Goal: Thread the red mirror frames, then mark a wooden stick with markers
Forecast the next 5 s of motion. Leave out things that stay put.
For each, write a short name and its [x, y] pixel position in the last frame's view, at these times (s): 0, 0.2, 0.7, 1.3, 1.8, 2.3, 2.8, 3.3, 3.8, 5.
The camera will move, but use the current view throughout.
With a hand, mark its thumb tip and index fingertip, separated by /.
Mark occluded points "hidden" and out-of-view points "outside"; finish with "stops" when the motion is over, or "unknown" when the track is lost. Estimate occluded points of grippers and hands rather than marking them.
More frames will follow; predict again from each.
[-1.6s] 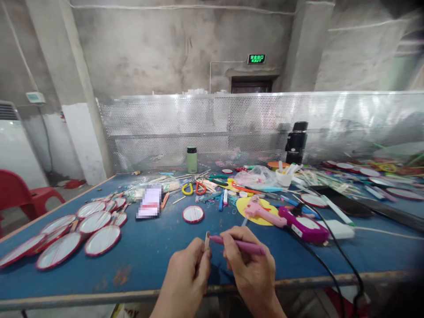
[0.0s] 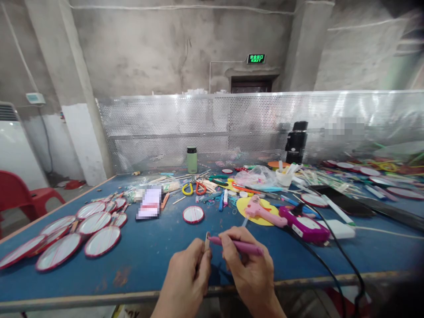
flat wooden craft stick: [206, 259] [206, 258] [206, 259] [207, 258] [206, 258] [206, 259] [205, 262] [200, 269] stops
pink-purple marker: [236, 245] [238, 244] [237, 244] [238, 245] [237, 244] [237, 244] [243, 243] [249, 235] stops
right hand: [224, 236]/[218, 247] [226, 235]/[220, 246] [224, 236]/[219, 246] [224, 234]/[219, 246] [225, 234]/[220, 246] [225, 234]/[220, 246] [231, 233]/[227, 242] [244, 221]/[237, 232] [239, 223]/[238, 230] [243, 223]/[238, 232]

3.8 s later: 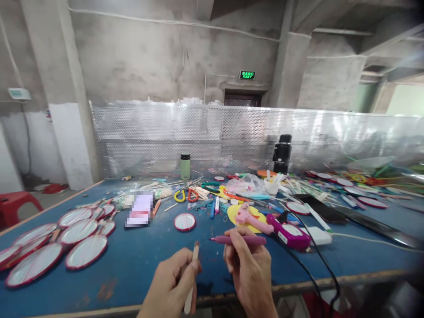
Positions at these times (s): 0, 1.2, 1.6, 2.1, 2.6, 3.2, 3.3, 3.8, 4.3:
pink-purple marker: [238, 239] [239, 241] [238, 241] [240, 243] [240, 245] [238, 243] [239, 243] [235, 246] [231, 253]
left hand: [202, 256]/[196, 279] [202, 256]/[197, 278] [207, 258]/[200, 284] [208, 260]/[198, 287] [208, 262]/[200, 281] [205, 255]/[202, 269] [205, 254]/[203, 266] [206, 256]/[201, 274] [205, 259]/[202, 277]
right hand: [228, 229]/[227, 237] [231, 230]/[226, 239] [232, 229]/[227, 240] [234, 230]/[227, 240] [235, 233]/[226, 244] [231, 231]/[224, 240] [230, 231]/[223, 239] [225, 236]/[221, 241] [219, 241]/[213, 250]

